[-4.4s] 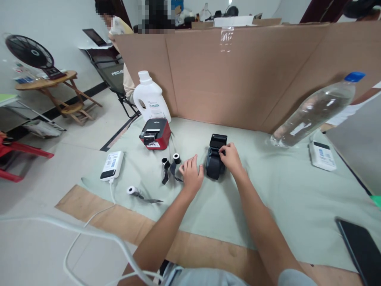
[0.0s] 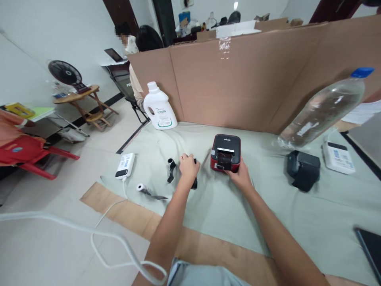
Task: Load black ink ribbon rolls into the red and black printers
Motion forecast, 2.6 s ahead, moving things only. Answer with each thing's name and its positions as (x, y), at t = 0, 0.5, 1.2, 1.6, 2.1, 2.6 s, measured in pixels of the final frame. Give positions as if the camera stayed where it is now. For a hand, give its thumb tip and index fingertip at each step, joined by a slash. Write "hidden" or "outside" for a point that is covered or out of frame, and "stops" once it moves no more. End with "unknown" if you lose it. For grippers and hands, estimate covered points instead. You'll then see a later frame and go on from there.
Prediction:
black ink ribbon roll: (194, 176) (149, 161) (153, 170) stops
left hand: (197, 161)/(195, 158) (151, 152)/(151, 153) (185, 148)/(186, 147) (215, 154)/(211, 154) (216, 154)/(210, 154) (220, 147)/(224, 146)

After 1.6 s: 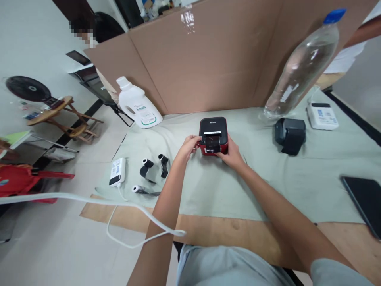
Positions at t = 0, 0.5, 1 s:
left hand: (203, 139)/(199, 140) (203, 139)/(198, 141) (207, 131)/(210, 130)

